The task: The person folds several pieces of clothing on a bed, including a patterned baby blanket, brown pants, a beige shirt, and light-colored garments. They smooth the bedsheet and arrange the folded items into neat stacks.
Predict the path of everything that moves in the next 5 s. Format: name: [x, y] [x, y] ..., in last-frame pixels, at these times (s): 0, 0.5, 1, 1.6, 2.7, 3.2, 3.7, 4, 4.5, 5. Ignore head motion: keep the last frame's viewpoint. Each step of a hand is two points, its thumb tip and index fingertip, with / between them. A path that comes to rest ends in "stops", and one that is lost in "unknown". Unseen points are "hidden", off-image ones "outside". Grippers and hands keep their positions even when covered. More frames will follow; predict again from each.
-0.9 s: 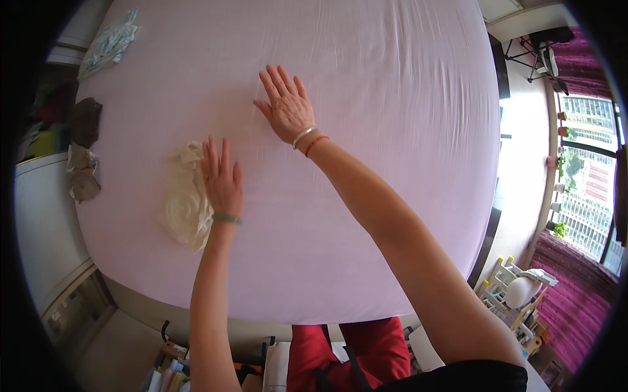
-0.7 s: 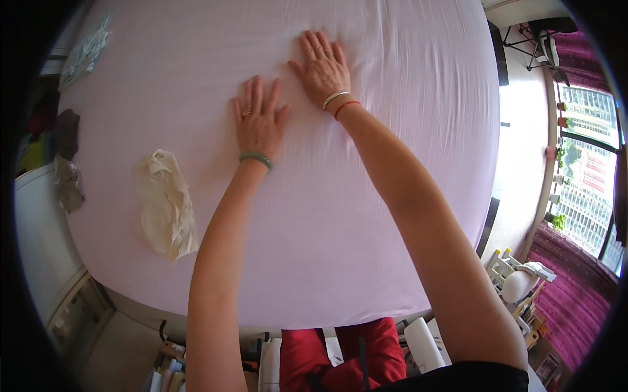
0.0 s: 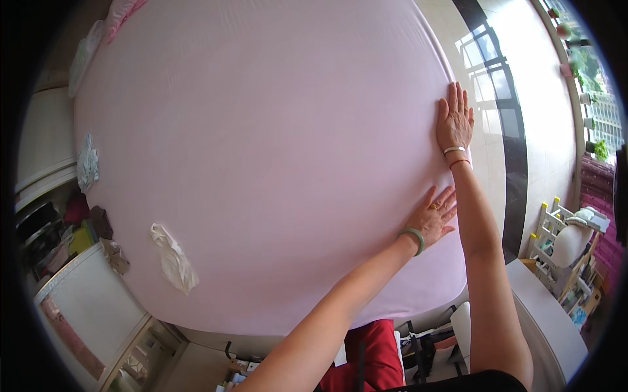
left hand: [451, 230]/[458, 205] [328, 212]/[324, 187] [416, 267]/[424, 248] [338, 276]/[341, 261] [468, 256]/[464, 239] [423, 156]/[410, 133] [346, 73]/[320, 60] [497, 152]/[485, 129] [245, 73]/[218, 74] outside
right hand: [444, 99]/[455, 85] [351, 149]/[365, 118] [439, 204]/[455, 186] [357, 247]/[349, 223] [478, 236]/[469, 221] [439, 108]/[418, 90] [339, 64]/[309, 58] [495, 100]/[476, 108] [208, 68]/[186, 67] outside

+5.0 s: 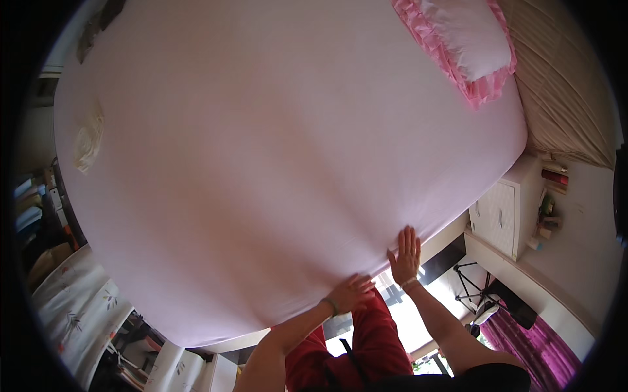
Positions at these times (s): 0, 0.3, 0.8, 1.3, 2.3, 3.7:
left hand: [364, 305]/[375, 285] [333, 207]/[341, 184] [405, 191]/[412, 168] [375, 250]/[388, 233] [238, 265]/[225, 249] [148, 300]/[140, 296]
right hand: [391, 249]/[405, 228] [389, 193]/[398, 167] [429, 137]/[447, 125] [428, 209]/[442, 195] [228, 236]/[221, 210] [141, 283]/[130, 272]

